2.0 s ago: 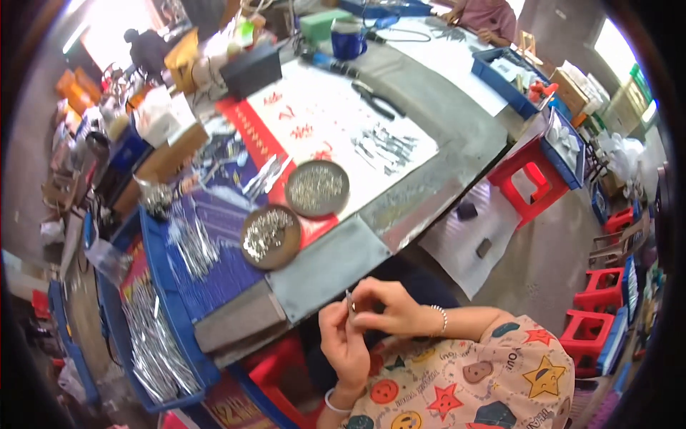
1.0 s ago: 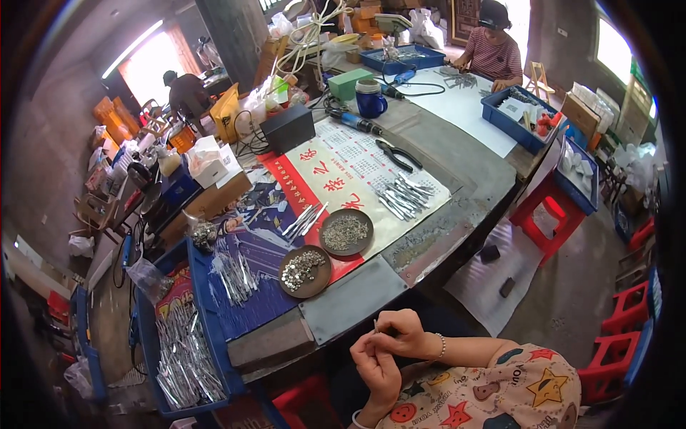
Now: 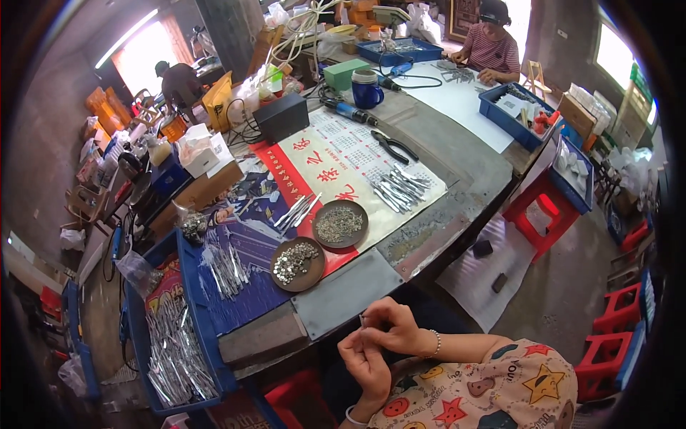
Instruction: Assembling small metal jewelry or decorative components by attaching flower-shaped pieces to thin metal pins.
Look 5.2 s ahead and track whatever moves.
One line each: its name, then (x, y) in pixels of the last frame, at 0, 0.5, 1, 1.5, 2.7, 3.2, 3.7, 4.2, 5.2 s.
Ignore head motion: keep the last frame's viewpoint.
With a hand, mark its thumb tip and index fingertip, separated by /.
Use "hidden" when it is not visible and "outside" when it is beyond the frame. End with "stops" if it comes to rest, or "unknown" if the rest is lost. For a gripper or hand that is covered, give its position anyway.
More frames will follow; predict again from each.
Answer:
slim silver metal strip: (362, 325) (364, 331) (367, 332) (378, 325) (211, 267) hidden hidden hidden hidden
slim silver metal strip: hidden hidden hidden hidden hidden hidden hidden (286, 207) (359, 311)
left hand: (368, 339)/(361, 332) (367, 341)/(362, 337) (369, 341)/(363, 334) (376, 338)/(370, 331) (210, 272)/(204, 271) (261, 227)/(259, 224) (280, 218)/(276, 215) (279, 215)/(273, 214) (352, 315)/(352, 305)
right hand: (365, 324)/(367, 319) (367, 319)/(368, 306) (365, 326)/(371, 310) (382, 302)/(373, 297) (377, 282)/(378, 275) (377, 277)/(378, 271) (366, 287)/(369, 281) (364, 283)/(366, 277) (363, 289)/(352, 278)

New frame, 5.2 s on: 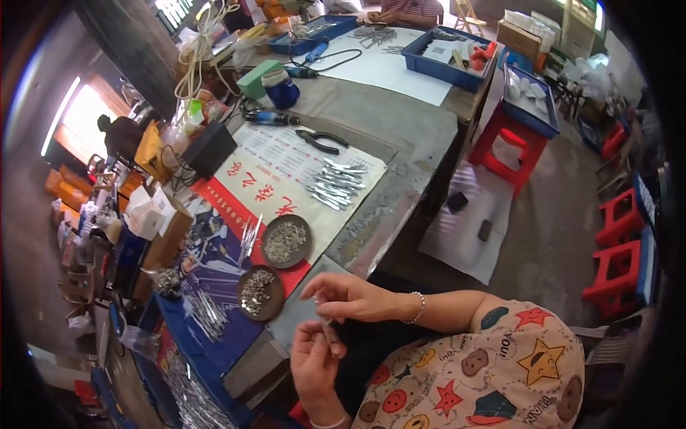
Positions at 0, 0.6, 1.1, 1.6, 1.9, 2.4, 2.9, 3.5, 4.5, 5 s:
slim silver metal strip: (325, 329) (336, 344) (343, 355) hidden hidden hidden (360, 346) (354, 344) (346, 351) (333, 333)
left hand: (319, 334)/(316, 325) (334, 351)/(339, 346) (344, 360)/(347, 353) (348, 347)/(351, 350) (356, 340)/(362, 345) (359, 351)/(357, 348) (358, 352)/(363, 348) (351, 351)/(356, 347) (353, 357)/(349, 352) (333, 345)/(339, 344)
right hand: (319, 311)/(307, 300) (325, 336)/(323, 332) (305, 241)/(299, 233) (291, 235)/(290, 231) (296, 236)/(293, 233) (295, 243)/(297, 239) (288, 226)/(293, 227) (288, 228)/(295, 230) (282, 238)/(285, 231) (289, 241)/(291, 243)

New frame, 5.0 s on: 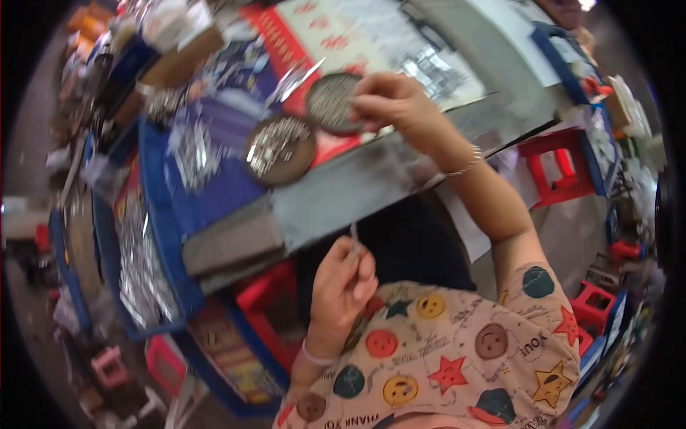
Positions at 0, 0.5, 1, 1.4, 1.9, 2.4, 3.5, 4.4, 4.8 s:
slim silver metal strip: (355, 239) (352, 244) (355, 243) (355, 245) (353, 243) (353, 245) (362, 257) (347, 271) (334, 271)
tiny metal pin: hidden (353, 137) (376, 202) (364, 223) (355, 239) hidden hidden hidden hidden
left hand: (349, 255)/(355, 256) (345, 256)/(352, 252) (346, 254)/(356, 252) (347, 257)/(357, 254) (347, 254)/(354, 248) (351, 259)/(352, 262) (360, 269)/(363, 274) (344, 280)/(354, 266) (329, 284)/(339, 271)
right hand: (354, 102)/(354, 106) (362, 138)/(355, 135) (384, 201)/(377, 197) (372, 222)/(375, 224) (357, 242)/(365, 242) (358, 251)/(363, 251) (360, 266)/(373, 257) (318, 176)/(305, 169) (306, 170)/(295, 163)

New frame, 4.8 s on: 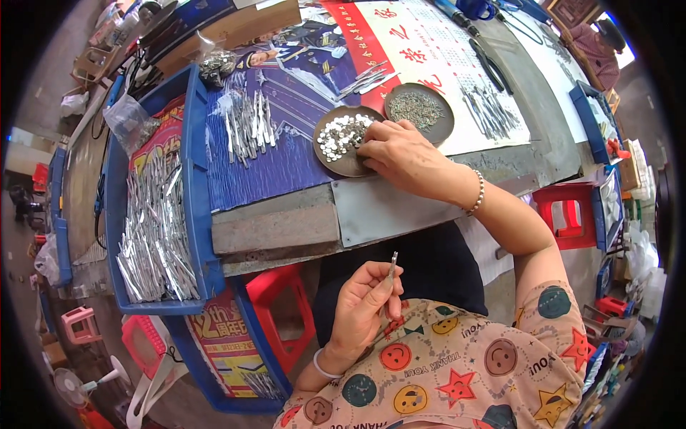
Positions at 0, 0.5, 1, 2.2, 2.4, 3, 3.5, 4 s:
slim silver metal strip: (392, 269) (393, 260) (403, 249) (418, 252) (424, 253) (416, 257) (415, 247) (421, 260)
left hand: (386, 281)/(395, 270) (390, 271)/(397, 261) (402, 258)/(403, 248) (415, 268)/(419, 249) (420, 271)/(423, 253) (416, 274)/(415, 257) (412, 267)/(412, 245) (418, 279)/(418, 259)
right hand: (376, 163)/(365, 153) (392, 166)/(388, 164) (429, 257)/(428, 248) (423, 259)/(428, 255) (431, 263)/(431, 250) (423, 265)/(424, 257) (423, 260)/(425, 252) (427, 269)/(426, 263)

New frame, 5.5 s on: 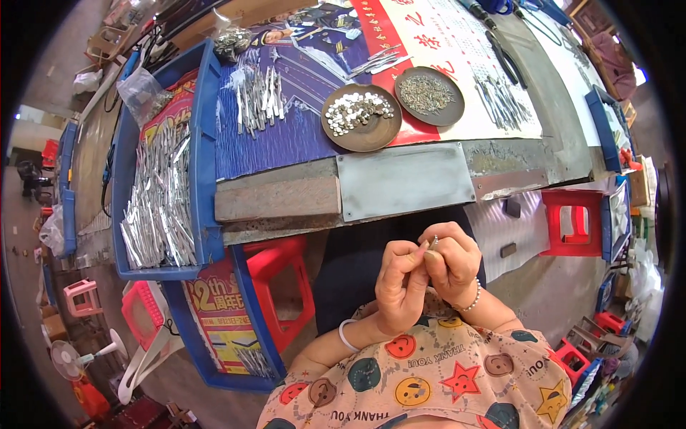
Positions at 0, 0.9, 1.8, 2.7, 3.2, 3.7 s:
slim silver metal strip: (431, 246) (401, 232) (420, 227) (403, 238) (414, 244) (432, 243)
left hand: (424, 266)/(426, 253) (402, 244)/(405, 229) (415, 242)/(420, 224) (404, 252)/(403, 243) (414, 263)/(415, 262) (424, 263)/(427, 245)
right hand: (423, 249)/(431, 254) (435, 227)/(428, 234) (434, 245)/(435, 241) (414, 245)/(415, 235) (413, 250)/(422, 252) (423, 258)/(433, 260)

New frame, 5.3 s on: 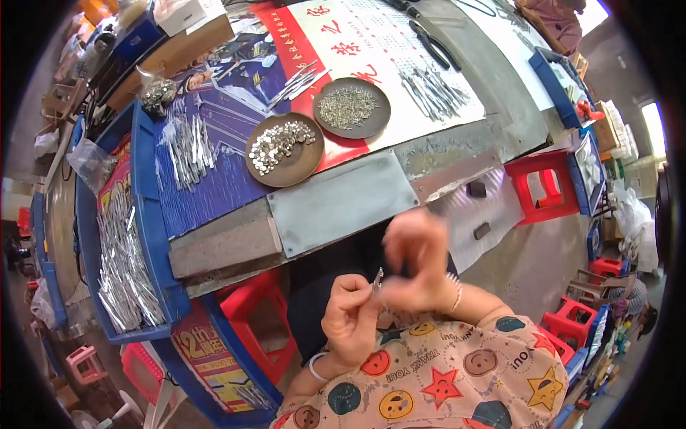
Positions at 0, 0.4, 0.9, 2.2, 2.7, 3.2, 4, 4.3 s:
slim silver metal strip: (377, 281) (392, 272) (391, 288) hidden hidden hidden hidden hidden
left hand: (374, 297)/(370, 292) (387, 285)/(385, 278) (380, 292)/(392, 284) unknown
right hand: (371, 288)/(395, 230) (379, 300)/(399, 236) (392, 279)/(397, 276) (394, 219)/(397, 215) (392, 214)/(396, 214) (384, 216)/(393, 216) (394, 170)/(398, 169) (402, 197)/(410, 189)

